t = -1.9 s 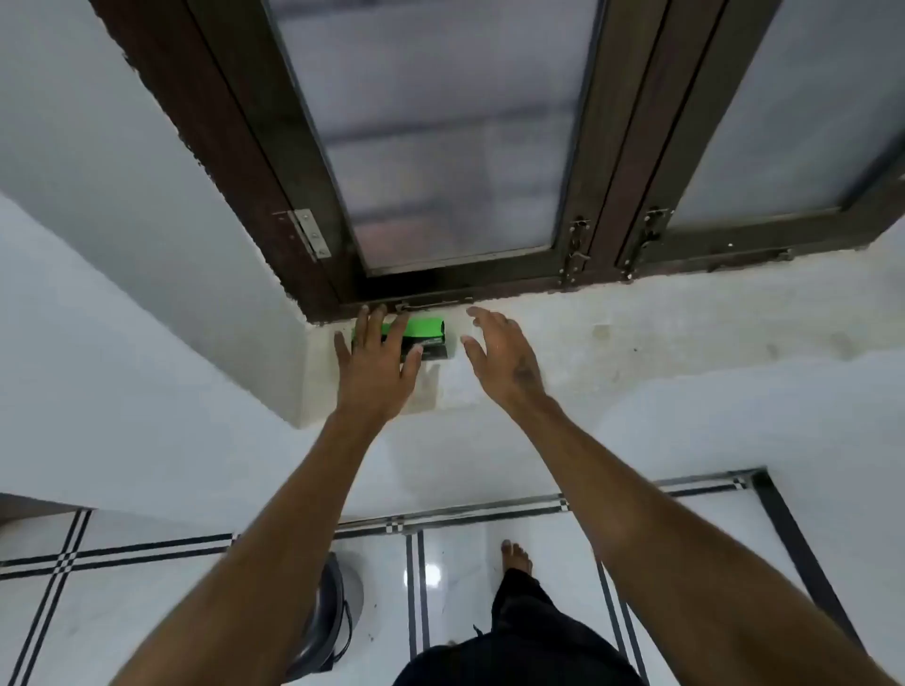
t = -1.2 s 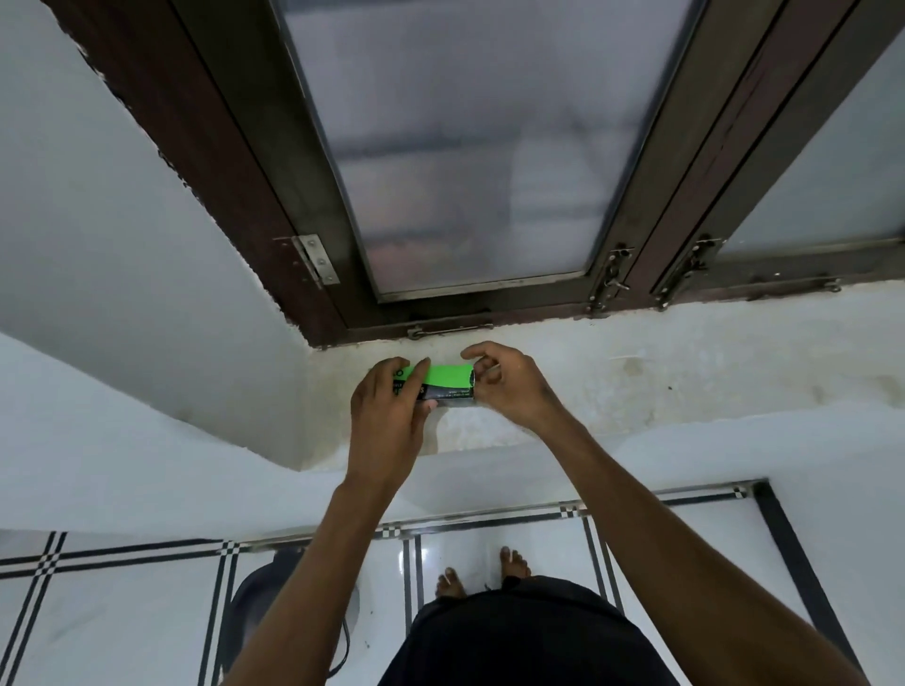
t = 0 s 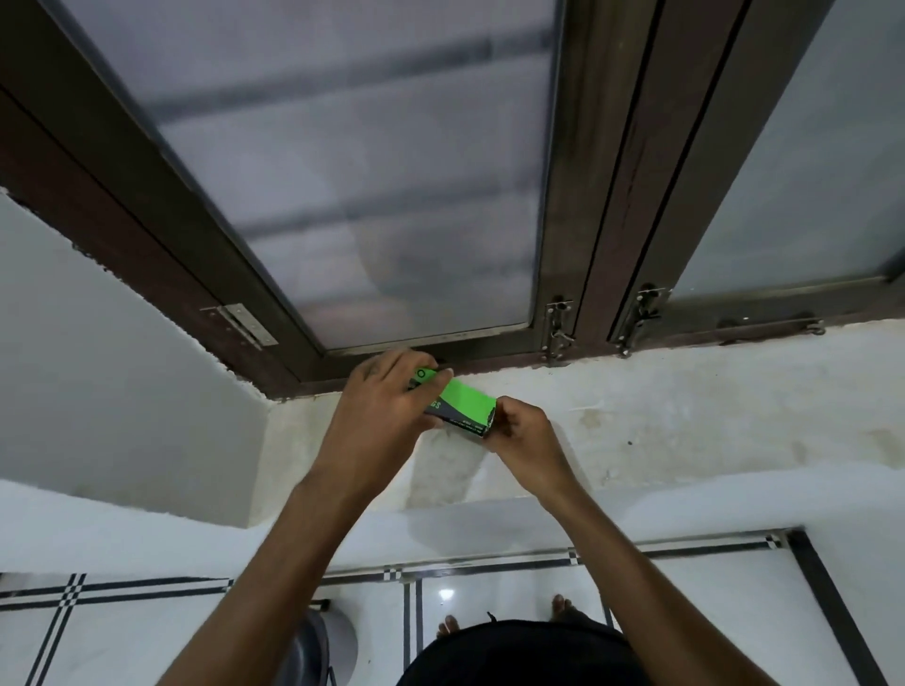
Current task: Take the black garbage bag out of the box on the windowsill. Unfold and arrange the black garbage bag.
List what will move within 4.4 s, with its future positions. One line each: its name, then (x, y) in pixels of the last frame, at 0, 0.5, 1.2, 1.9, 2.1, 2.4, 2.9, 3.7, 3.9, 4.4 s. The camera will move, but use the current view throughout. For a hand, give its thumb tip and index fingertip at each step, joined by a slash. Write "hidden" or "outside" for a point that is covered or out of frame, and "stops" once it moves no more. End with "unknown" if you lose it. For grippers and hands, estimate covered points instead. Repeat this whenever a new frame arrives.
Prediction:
green and black garbage bag box: (441, 397) (403, 420) (411, 422) (384, 421) (388, 426) (391, 435) (402, 436) (396, 437) (350, 439) (333, 431)
black garbage bag: (481, 427) (514, 418) (528, 414) (578, 408) stops
left hand: (426, 430)/(437, 376) (404, 442)/(397, 401) (411, 443)/(406, 403) (388, 440)/(378, 399) (389, 447)/(382, 405) (394, 456)/(390, 411) (403, 458)/(399, 412) (400, 459)/(394, 414) (351, 462)/(343, 419) (417, 417)/(425, 406)
right hand: (475, 434)/(473, 420) (577, 428)/(584, 428) (479, 436)/(468, 400) (569, 399)/(570, 368) (518, 407)/(506, 388) (477, 409)/(464, 401) (452, 420)/(449, 401) (469, 403)/(447, 408) (489, 411)/(476, 404) (641, 376)/(643, 364)

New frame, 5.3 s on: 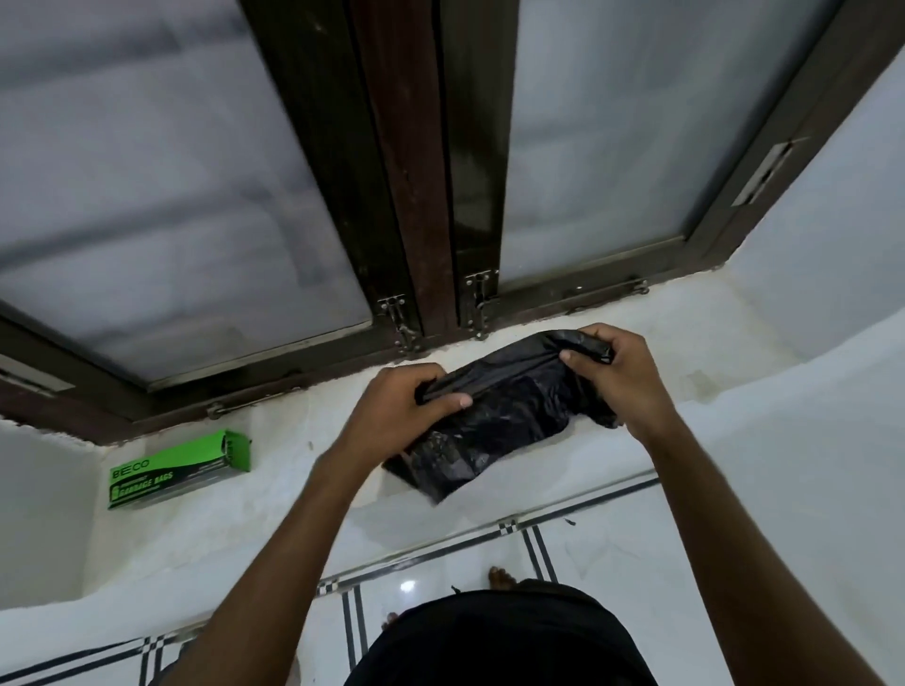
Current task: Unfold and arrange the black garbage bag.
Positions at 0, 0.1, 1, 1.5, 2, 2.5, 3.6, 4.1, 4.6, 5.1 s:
black garbage bag: (502, 406) (515, 408) (490, 393) (386, 518) outside outside hidden hidden hidden hidden
left hand: (470, 395)/(449, 402) (467, 424)/(447, 424) (289, 409)/(307, 419) (272, 538)/(251, 485) outside outside unknown
right hand: (563, 353)/(565, 346) (579, 344)/(585, 344) (640, 342)/(628, 339) (538, 514)/(559, 471) outside outside unknown

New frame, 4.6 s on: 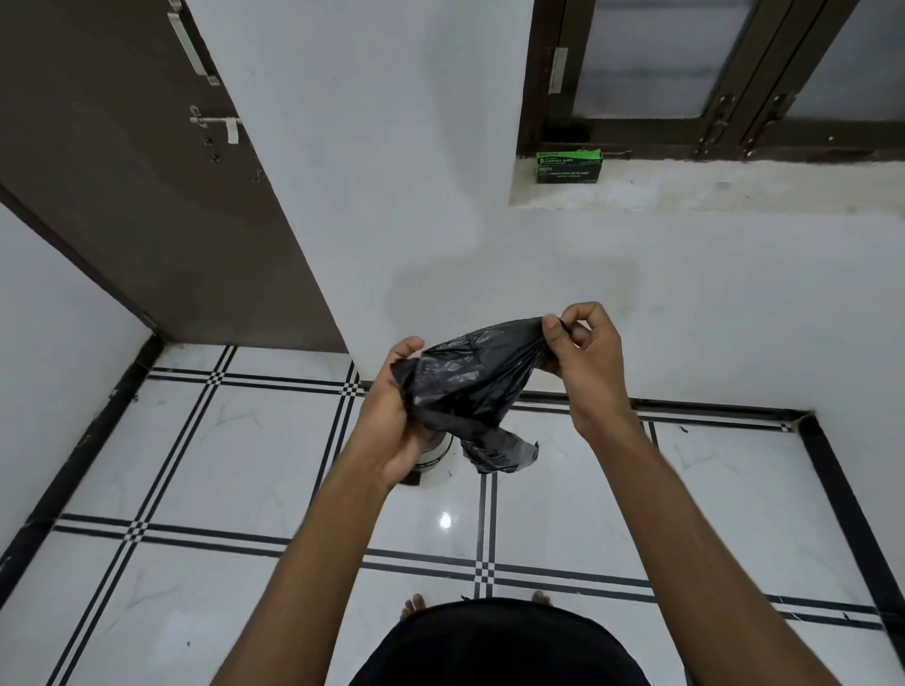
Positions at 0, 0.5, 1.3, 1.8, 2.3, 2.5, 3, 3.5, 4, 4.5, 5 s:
black garbage bag: (474, 385) (512, 368) (474, 359) (474, 354) (510, 335) (542, 338) (541, 332) (531, 322) (533, 323) (508, 357) (516, 352)
left hand: (431, 362)/(432, 345) (457, 346)/(448, 340) (447, 341)/(432, 296) (401, 353)/(411, 332) (373, 323)/(388, 335) (375, 321)/(394, 344) (508, 373)/(483, 415) (480, 376)/(478, 372) (454, 364)/(455, 346) (468, 327)/(456, 310) (436, 366)/(447, 326)
right hand: (545, 318)/(561, 323) (552, 282)/(533, 299) (491, 369)/(507, 325) (507, 358)/(498, 341) (597, 302)/(580, 307) (622, 289)/(607, 296) (613, 302)/(599, 308) (604, 297)/(590, 300) (601, 271)/(572, 279) (585, 333)/(529, 339) (546, 358)/(542, 337)

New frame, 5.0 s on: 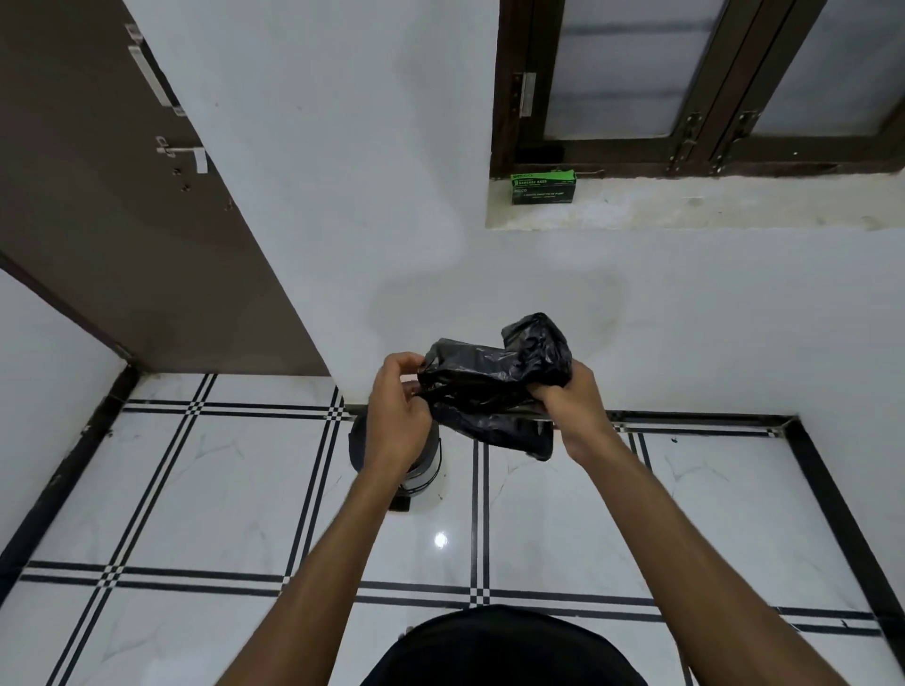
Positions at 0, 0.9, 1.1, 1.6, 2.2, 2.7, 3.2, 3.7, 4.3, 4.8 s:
black garbage bag: (495, 385) (529, 366) (531, 368) (488, 380) (498, 378) (471, 353) (437, 365) (470, 396) (461, 375) (492, 369)
left hand: (413, 402)/(423, 361) (418, 413)/(431, 410) (429, 432)/(437, 426) (467, 365)/(469, 326) (470, 401)/(494, 385) (393, 344)/(407, 362) (382, 368)/(373, 347) (446, 368)/(465, 362) (364, 368)/(365, 337) (372, 386)/(386, 364)
right hand: (526, 388)/(521, 368) (572, 345)/(565, 316) (576, 332)/(568, 315) (519, 356)/(493, 354) (495, 349)/(492, 371) (548, 333)/(539, 330) (562, 364)/(508, 353) (480, 367)/(471, 361) (566, 361)/(540, 341) (599, 347)/(600, 343)

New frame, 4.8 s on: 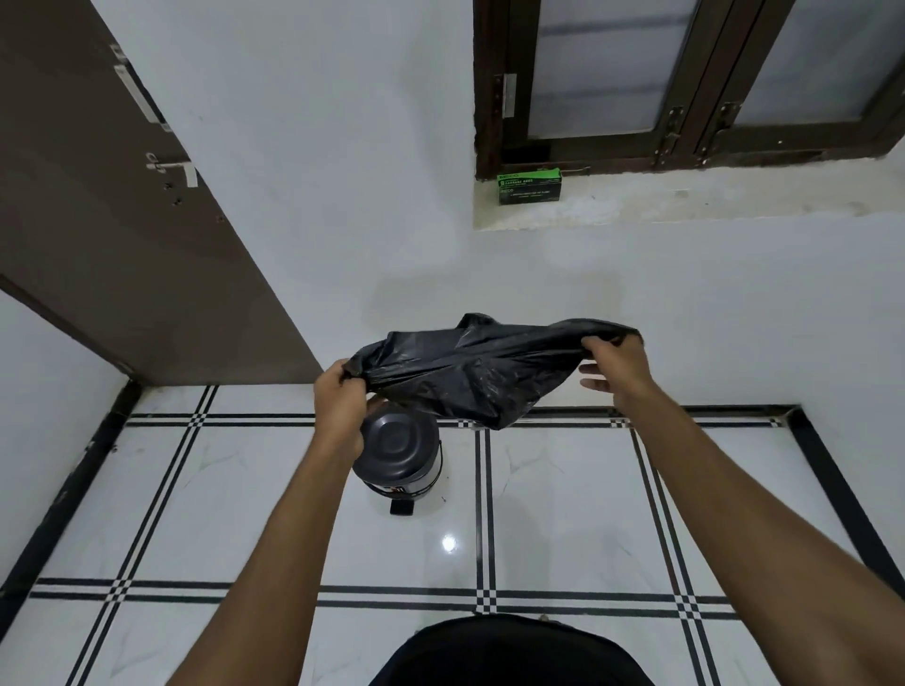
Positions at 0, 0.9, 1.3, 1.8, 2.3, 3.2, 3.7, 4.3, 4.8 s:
black garbage bag: (481, 368) (501, 391) (475, 393) (485, 366) (484, 413) (471, 459) (472, 424) (392, 419) (312, 419)
left hand: (361, 390)/(374, 367) (358, 345)/(371, 386) (445, 310)/(450, 354) (428, 402)/(418, 374) (371, 449)/(370, 438) (348, 508)/(348, 505) (335, 474)/(341, 460) (265, 428)/(277, 447) (186, 444)/(204, 435)
right hand: (586, 342)/(588, 338) (645, 381)/(636, 361) (516, 394)/(497, 389) (577, 345)/(578, 342) (620, 359)/(629, 369) (583, 450)/(579, 436) (580, 384)/(575, 367) (483, 371)/(475, 351) (430, 355)/(424, 358)

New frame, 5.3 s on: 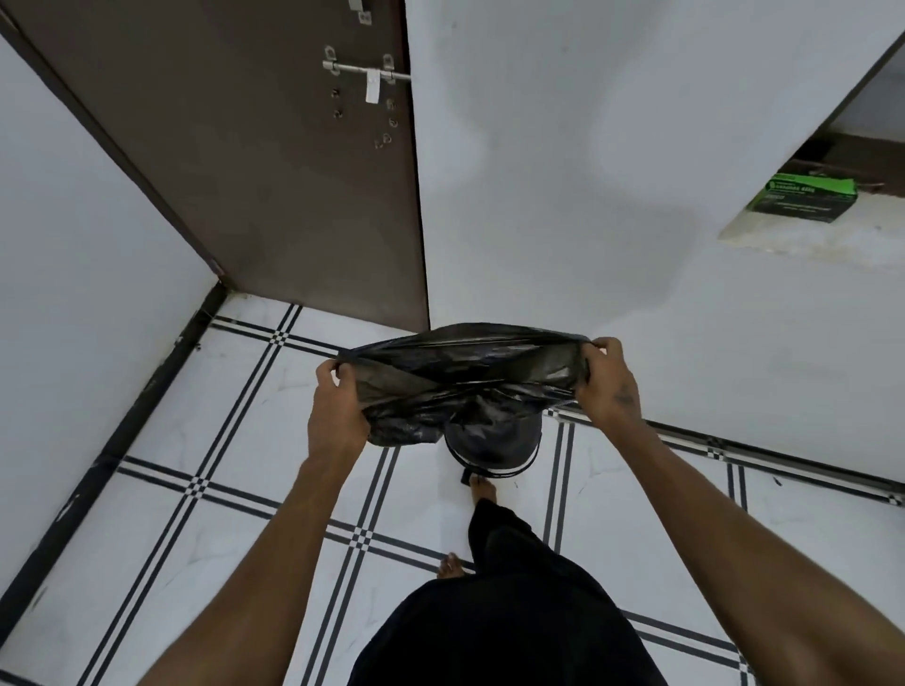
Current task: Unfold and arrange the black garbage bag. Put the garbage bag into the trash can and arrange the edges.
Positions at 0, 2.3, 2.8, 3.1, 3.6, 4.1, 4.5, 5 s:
black garbage bag: (461, 379) (493, 440) (498, 410) (495, 406) (498, 428) stops
left hand: (356, 411)/(348, 376) (423, 433)/(423, 436) (426, 508)/(423, 508) unknown
right hand: (586, 375)/(579, 357) (535, 423)/(535, 417) (548, 407)/(545, 400) (549, 413)/(545, 405) (536, 476)/(535, 461) (512, 488)/(513, 482) (504, 489)/(503, 482) (483, 484)/(487, 478)

